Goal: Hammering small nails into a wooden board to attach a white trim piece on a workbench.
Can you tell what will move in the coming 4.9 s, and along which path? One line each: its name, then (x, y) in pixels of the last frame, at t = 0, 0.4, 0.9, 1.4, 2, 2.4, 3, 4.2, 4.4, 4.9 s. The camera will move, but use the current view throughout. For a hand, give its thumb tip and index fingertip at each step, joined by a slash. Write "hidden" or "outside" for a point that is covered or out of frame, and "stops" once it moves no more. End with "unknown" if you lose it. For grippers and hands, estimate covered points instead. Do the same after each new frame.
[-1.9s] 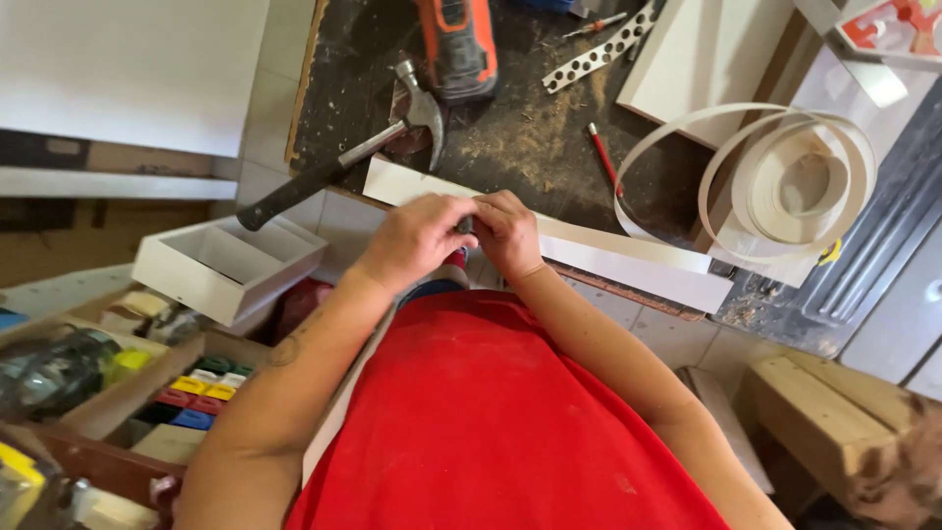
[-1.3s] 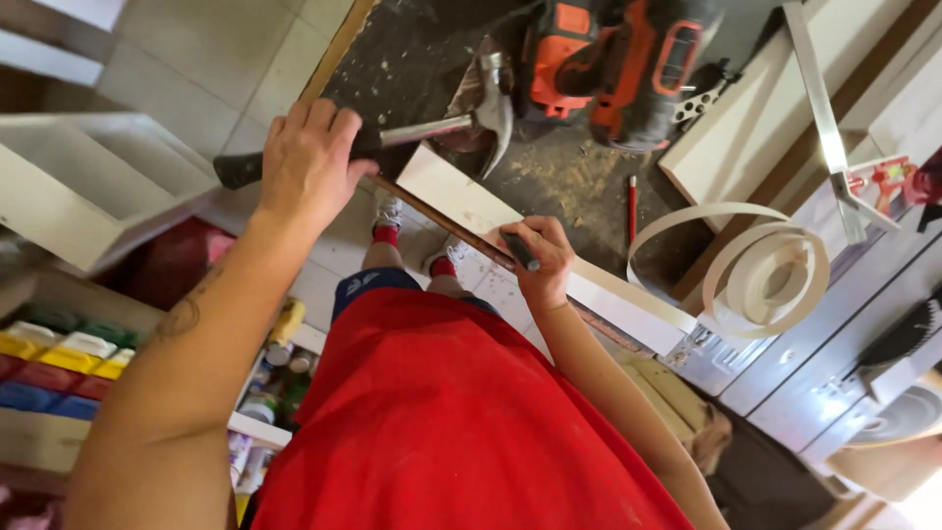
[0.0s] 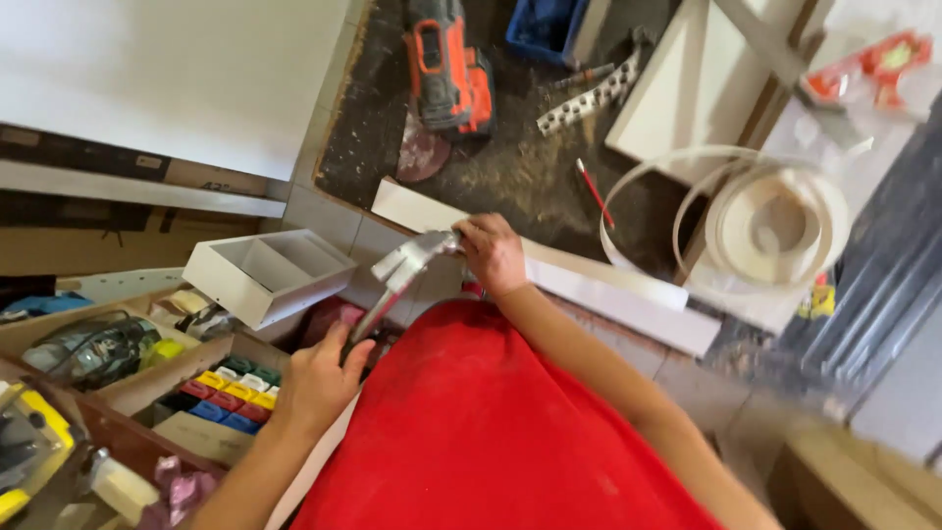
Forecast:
claw hammer with black grip: (377, 312) (330, 213) (352, 165) (356, 172) (356, 172) (356, 172) (356, 172) (319, 328) (346, 310) (318, 257)
dark metal hole punch: (458, 240) (458, 246) (452, 240) (434, 223) (434, 240) (444, 241) (454, 253) (444, 244) stops
left hand: (365, 356)/(351, 325) (341, 236)/(312, 226) (375, 207)/(361, 178) (431, 220)/(429, 218) (436, 242)/(431, 239) (448, 246)/(441, 242) (459, 249)/(450, 250) (330, 360)/(333, 334) (344, 346)/(339, 345) (328, 270)/(306, 271)
right hand: (466, 240)/(460, 236) (462, 243)/(458, 236) (456, 236)/(448, 230) (468, 255)/(466, 245) (473, 256)/(464, 244) (473, 255)/(464, 245) (444, 245)/(445, 233) stops

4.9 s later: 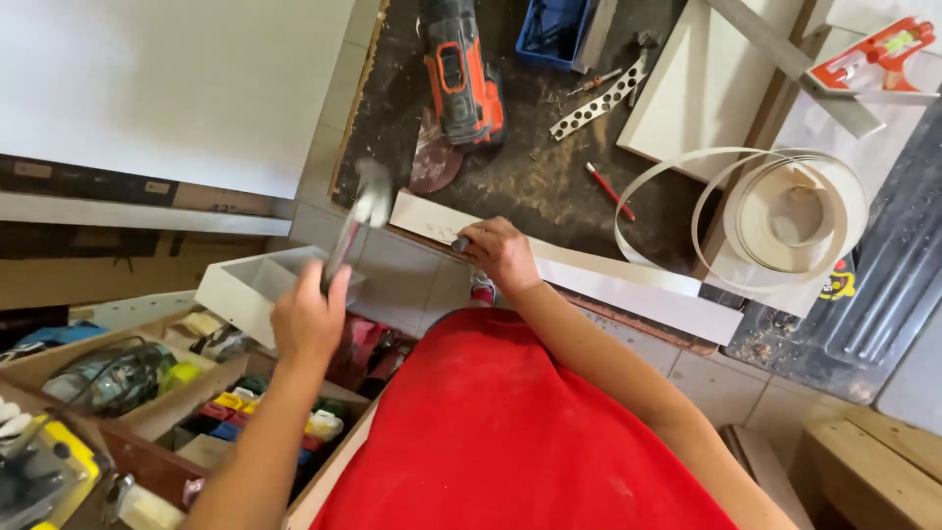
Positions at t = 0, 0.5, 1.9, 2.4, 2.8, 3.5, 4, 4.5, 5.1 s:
claw hammer with black grip: (339, 258) (368, 183) (374, 178) (374, 178) (374, 178) (374, 178) (367, 194) (379, 315) (351, 267)
left hand: (348, 270)/(326, 273) (379, 199)/(356, 190) (459, 236)/(452, 226) (478, 249)/(471, 238) (481, 246)/(473, 237) (463, 251)/(450, 225) (370, 224)/(355, 212) (383, 341)/(373, 334) (359, 288)/(340, 294)
right hand: (462, 241)/(460, 230) (467, 239)/(463, 232) (499, 256)/(497, 249) (499, 255)/(498, 249) (495, 253)/(495, 246) (460, 238)/(457, 231) stops

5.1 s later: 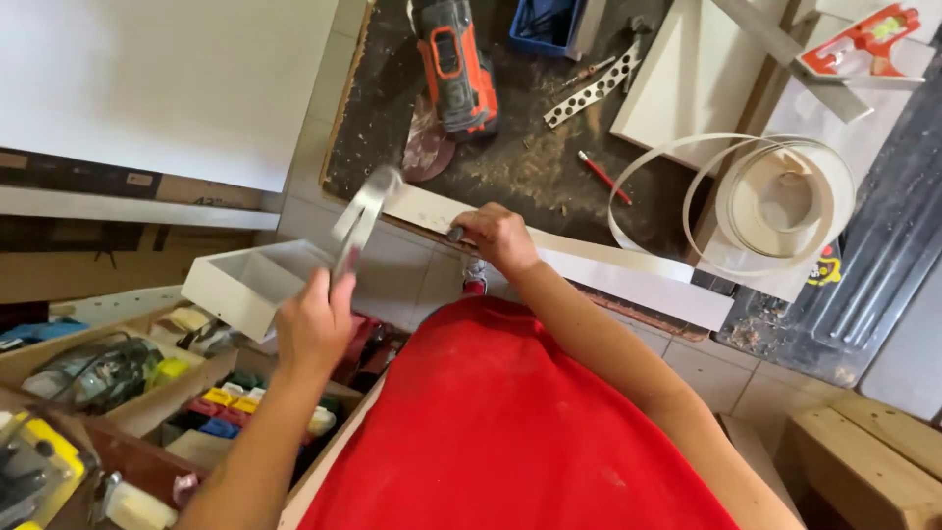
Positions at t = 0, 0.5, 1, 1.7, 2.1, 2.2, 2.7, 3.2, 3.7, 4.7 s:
claw hammer with black grip: (344, 262) (360, 180) (361, 178) (361, 178) (361, 178) (361, 178) (361, 178) (361, 178) (361, 178) (353, 185)
dark metal hole punch: (456, 233) (462, 239) (459, 234) (455, 226) (465, 227) (468, 229) (475, 231) (476, 233) stops
left hand: (353, 283)/(334, 290) (374, 186)/(349, 190) (470, 249)/(461, 248) (459, 228)/(449, 221) (473, 230)/(461, 222) (477, 234)/(465, 225) (480, 244)/(475, 231) (485, 243)/(468, 236) (480, 242)/(466, 238) (366, 205)/(332, 176)
right hand: (453, 234)/(451, 226) (457, 232)/(454, 229) (467, 235)/(464, 229) (489, 249)/(485, 240) (489, 250)/(485, 241) (491, 249)/(485, 241) (494, 244)/(485, 242) (488, 242)/(488, 232) (471, 239)/(471, 220) (460, 239)/(466, 224)

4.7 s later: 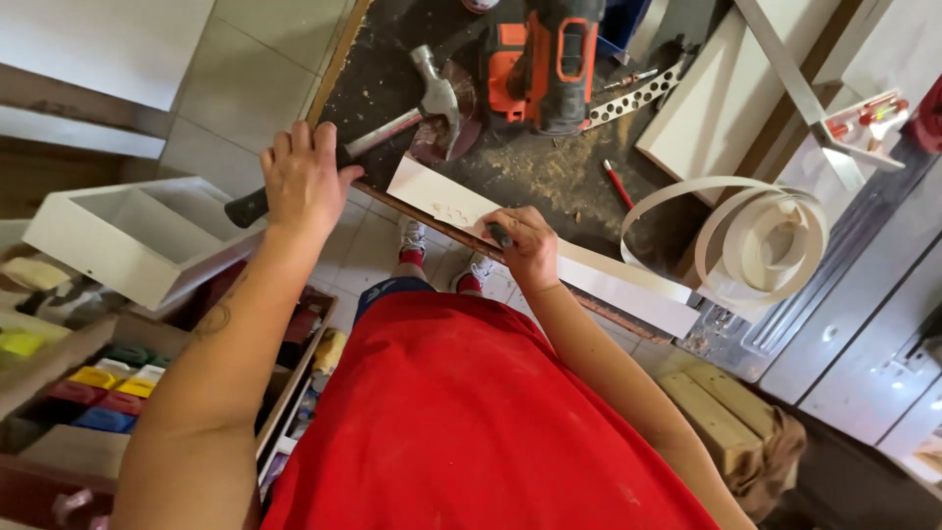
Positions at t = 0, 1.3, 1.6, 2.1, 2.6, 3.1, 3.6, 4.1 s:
claw hammer with black grip: (350, 150) (401, 303) (319, 245) (360, 145) stops
dark metal hole punch: (500, 236) (478, 220) (474, 225) (488, 234) (482, 230) (476, 225) (500, 240) (510, 243)
left hand: (361, 176)/(327, 136) (405, 347)/(366, 335) (337, 266)/(300, 263) (372, 168)/(334, 151) (511, 237)/(494, 231) (479, 225)/(466, 215) (509, 247)/(493, 234) (520, 255)/(506, 241)
right hand: (478, 236)/(485, 219) (474, 225)/(477, 215) (471, 227)/(474, 218) (485, 229)/(484, 223) (502, 237)/(501, 226) (521, 256)/(515, 241) (528, 255)/(514, 244) (519, 251)/(512, 241)

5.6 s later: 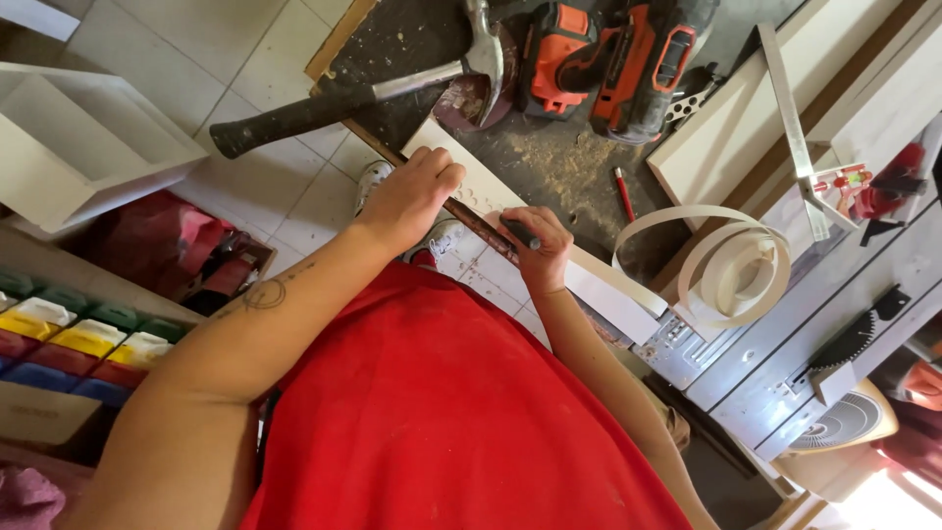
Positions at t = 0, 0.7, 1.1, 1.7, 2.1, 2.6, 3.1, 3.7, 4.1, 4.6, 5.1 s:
claw hammer with black grip: (375, 93) (372, 91) (361, 238) (372, 290) (357, 246) (370, 92) (401, 89) stops
dark metal hole punch: (520, 231) (518, 232) (504, 224) (485, 211) (483, 216) (497, 229) (517, 247) (492, 199) (488, 194) (512, 224) (517, 236)
left hand: (445, 188)/(448, 187) (369, 117)/(336, 65) (346, 278)/(326, 265) (385, 359)/(350, 334) (359, 289)/(312, 283) (374, 122)/(335, 92) (542, 260)/(533, 233) (492, 190)/(485, 189) (491, 189)/(482, 180) (524, 228)/(514, 217) (529, 246)/(524, 231)
right hand: (496, 222)/(504, 214) (502, 220)/(507, 214) (512, 217)/(503, 215) (482, 217)/(489, 205) (482, 217)/(489, 206) (494, 220)/(496, 214) (502, 221)/(504, 214) (542, 240)/(523, 233) (519, 239)/(508, 231) stops

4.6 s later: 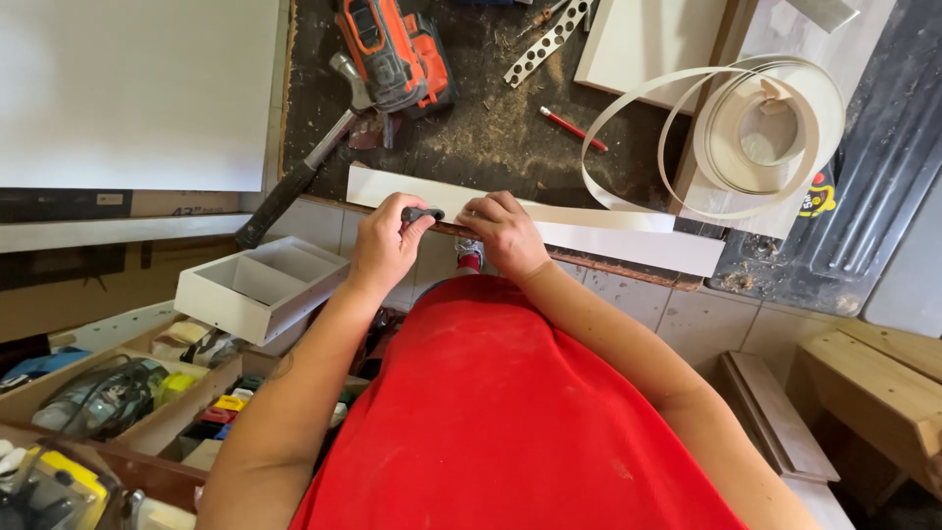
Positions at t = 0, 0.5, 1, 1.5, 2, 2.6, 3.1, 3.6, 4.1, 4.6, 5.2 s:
claw hammer with black grip: (313, 159) (313, 159) (313, 159) (315, 162) (338, 310) (367, 307) (305, 186) (312, 159) stops
dark metal hole punch: (421, 213) (433, 222) (435, 225) (441, 223) (441, 223) (442, 217) (444, 222) (443, 223) (404, 196) (420, 203) (446, 208)
left hand: (432, 212)/(423, 207) (450, 225)/(439, 214) (450, 231)/(442, 218) (330, 183)/(294, 163) (325, 342)/(326, 331) (357, 339)/(350, 325) (320, 197)/(291, 196) (401, 210)/(370, 178) (397, 190)/(389, 190) (427, 203)/(413, 198) (458, 210)/(445, 201)
right hand: (464, 224)/(460, 221) (460, 225)/(461, 220) (435, 218)/(431, 213) (434, 219)/(431, 212) (444, 214)/(432, 212) (439, 218)/(432, 211) (436, 218)/(432, 213) (436, 214)/(433, 213) (473, 209)/(469, 214) (468, 208)/(463, 210) (465, 213)/(466, 204)

